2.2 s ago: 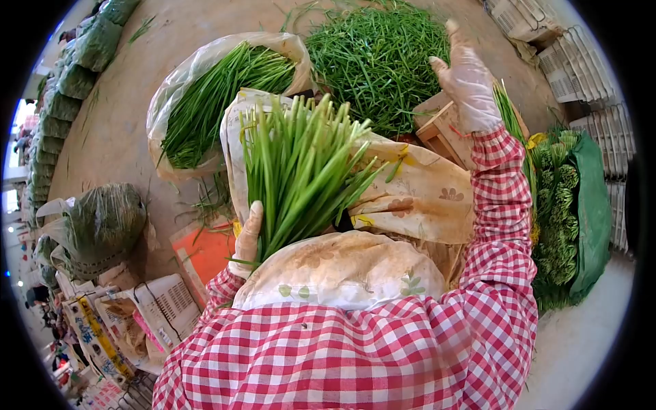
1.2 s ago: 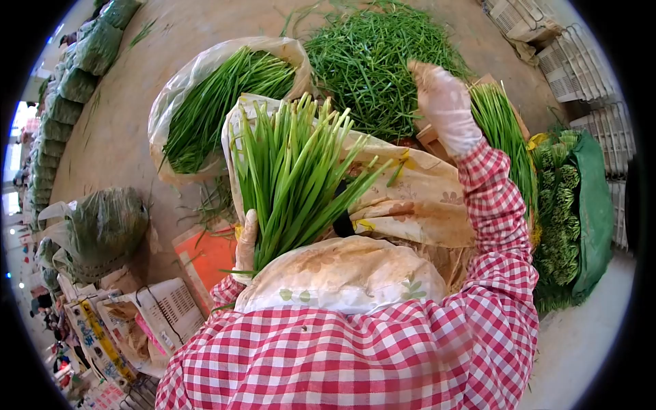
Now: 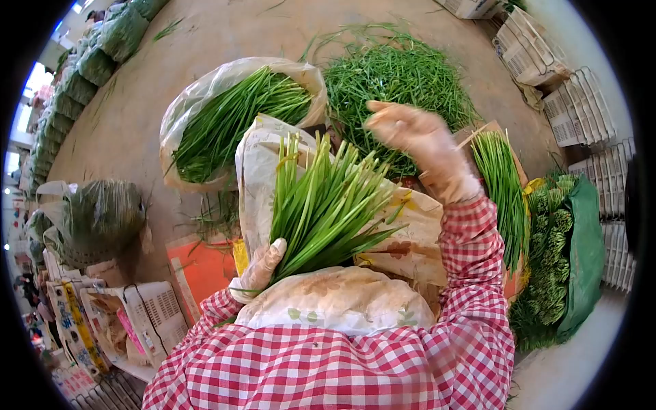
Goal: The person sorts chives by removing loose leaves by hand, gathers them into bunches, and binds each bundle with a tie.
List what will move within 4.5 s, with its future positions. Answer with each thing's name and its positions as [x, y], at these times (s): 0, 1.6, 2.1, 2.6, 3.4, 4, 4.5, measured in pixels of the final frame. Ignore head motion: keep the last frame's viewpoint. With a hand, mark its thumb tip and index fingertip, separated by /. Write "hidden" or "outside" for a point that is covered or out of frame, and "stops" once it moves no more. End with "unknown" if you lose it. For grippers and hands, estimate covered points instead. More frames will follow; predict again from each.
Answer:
bunch of green chives: [321, 208] [326, 212] [327, 224] [327, 218] [320, 208] [293, 210] [302, 210]
left hand: [281, 241]/[297, 238] [304, 257]/[307, 231] [315, 267]/[317, 237] [313, 257]/[312, 230] [269, 237]/[283, 231] [235, 241]/[276, 233] [249, 238]/[279, 235]
right hand: [382, 134]/[375, 123] [427, 127]/[439, 118] [341, 177]/[344, 171] [315, 175]/[324, 165] [419, 103]/[414, 100] [373, 229]/[371, 228] [397, 126]/[396, 112]

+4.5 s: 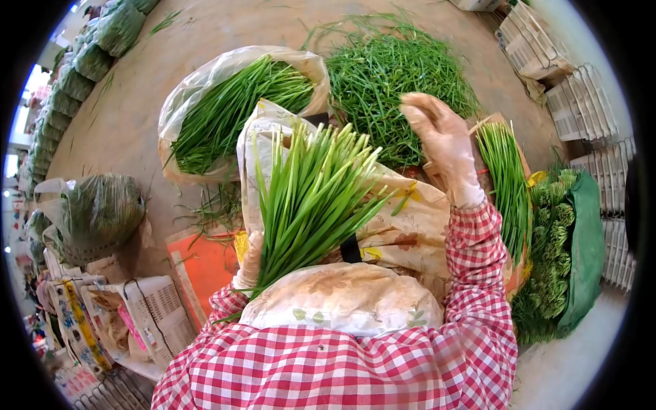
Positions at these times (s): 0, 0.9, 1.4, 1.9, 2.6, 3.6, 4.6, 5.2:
bunch of green chives: [308, 200] [320, 205] [304, 195] [371, 133] [277, 178] [263, 181] [144, 37] [179, 53]
left hand: [252, 229]/[283, 226] [256, 228]/[290, 222] [244, 222]/[286, 214] [379, 213]/[341, 134] [214, 123]/[242, 101] [235, 136]/[240, 111] unknown
right hand: [407, 114]/[405, 99] [347, 101]/[357, 96] [375, 226]/[368, 211] [368, 142]/[345, 123] [261, 195]/[283, 132] [232, 139]/[222, 108] [192, 80]/[197, 13] [210, 48]/[190, 12]

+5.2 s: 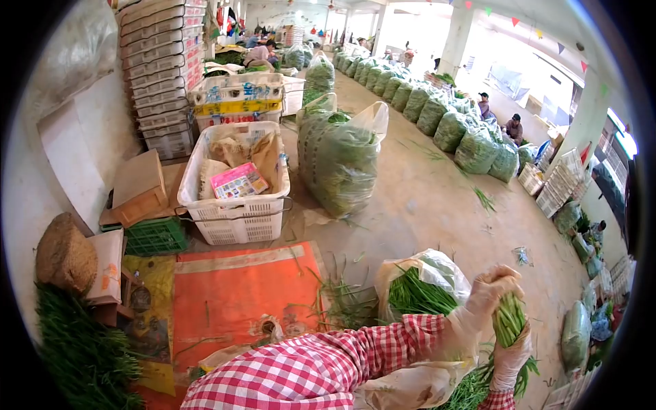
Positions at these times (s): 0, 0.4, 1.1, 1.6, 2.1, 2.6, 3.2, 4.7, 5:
bunch of green chives: [510, 333] [529, 350] [500, 328] hidden hidden hidden outside hidden hidden
left hand: [514, 275]/[516, 271] [480, 317]/[486, 312] [505, 294]/[513, 289] [564, 381]/[564, 393] outside unknown
right hand: [504, 332]/[525, 316] [523, 342]/[543, 333] [488, 321]/[520, 305] unknown

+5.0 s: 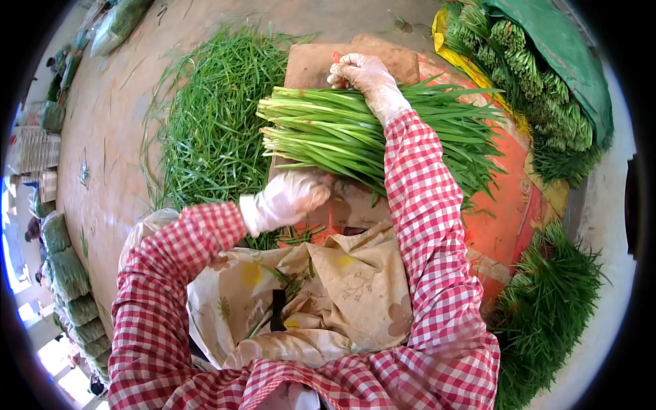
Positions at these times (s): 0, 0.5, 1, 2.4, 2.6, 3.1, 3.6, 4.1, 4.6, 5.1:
red plastic tie: [330, 182] [363, 142] [327, 118] [353, 168] [329, 128] [331, 164] stops
left hand: [315, 205]/[326, 199] [355, 165]/[362, 163] [330, 136]/[342, 140] [352, 171]/[360, 168] [334, 133]/[344, 140] [323, 114]/[334, 122] [330, 113]/[336, 122] stops
right hand: [335, 72]/[334, 75] [323, 95]/[327, 95] [327, 97]/[328, 97] [323, 115]/[328, 111] [322, 113]/[327, 109] [328, 111]/[327, 108] [331, 114]/[327, 111] [329, 112]/[325, 109] [328, 107]/[326, 108] [331, 106]/[333, 107]

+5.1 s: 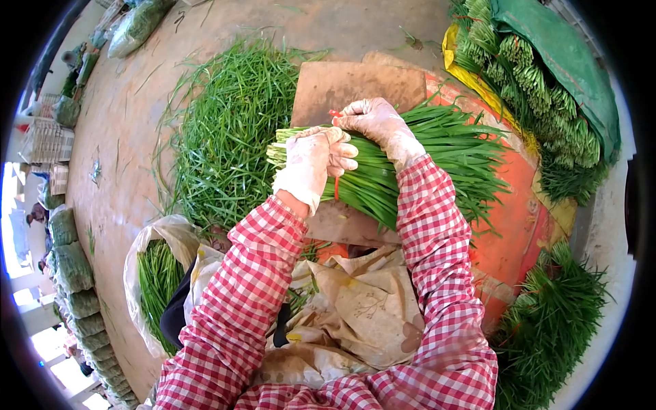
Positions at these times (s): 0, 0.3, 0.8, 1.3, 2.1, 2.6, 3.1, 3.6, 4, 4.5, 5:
bunch of green chives: [379, 164] [379, 164] [379, 164] [379, 164] [379, 164] [379, 164] [379, 164] [379, 164] [382, 172] [401, 172] [432, 206]
red plastic tie: [336, 184] [337, 185] [336, 184] [336, 185] [336, 185] [336, 186] [337, 185] [335, 184] [344, 164] [375, 176] hidden
left hand: [336, 127]/[344, 135] [337, 127]/[344, 135] [337, 127]/[345, 134] [339, 129]/[345, 137] [339, 127]/[345, 133] [341, 128]/[343, 134] [339, 129]/[339, 136] [324, 130]/[321, 117] [287, 130]/[293, 97] [318, 179]/[314, 145] [354, 215]/[370, 176]
right hand: [340, 124]/[341, 125] [342, 126]/[340, 125] [340, 128]/[338, 126] [342, 128]/[339, 126] [343, 130]/[336, 123] [342, 131]/[336, 125] [343, 130]/[336, 125] [337, 131]/[337, 133] [347, 128]/[345, 128] [400, 170]/[395, 168] [355, 206]/[356, 194]

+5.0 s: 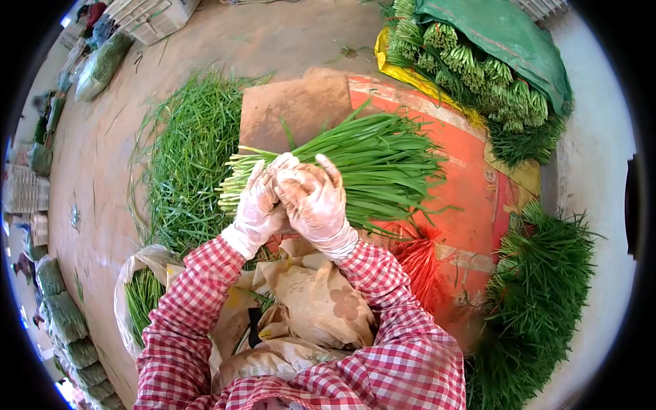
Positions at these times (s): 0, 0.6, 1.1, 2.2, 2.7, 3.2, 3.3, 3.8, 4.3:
bunch of green chives: [338, 172] [323, 165] [316, 151] [334, 101] [292, 141] [317, 132] [335, 132] [336, 141] [345, 137]
red plastic tie: hidden hidden [267, 165] [264, 161] [248, 149] [261, 154] [264, 155] [274, 159] [287, 155]
left hand: [292, 203]/[297, 167] [267, 164]/[262, 141] [265, 126]/[260, 147] [242, 120]/[261, 121] [226, 121]/[245, 101] [292, 189]/[264, 124] [286, 184]/[270, 135] [280, 177]/[266, 124] [279, 171]/[280, 146]
right hand: [286, 191]/[284, 181] [221, 186]/[209, 163] [261, 191]/[265, 177] [255, 179]/[260, 159] [261, 165]/[262, 165] [263, 133]/[257, 130] [259, 135]/[255, 133] [289, 189]/[288, 183] [379, 249]/[373, 244]

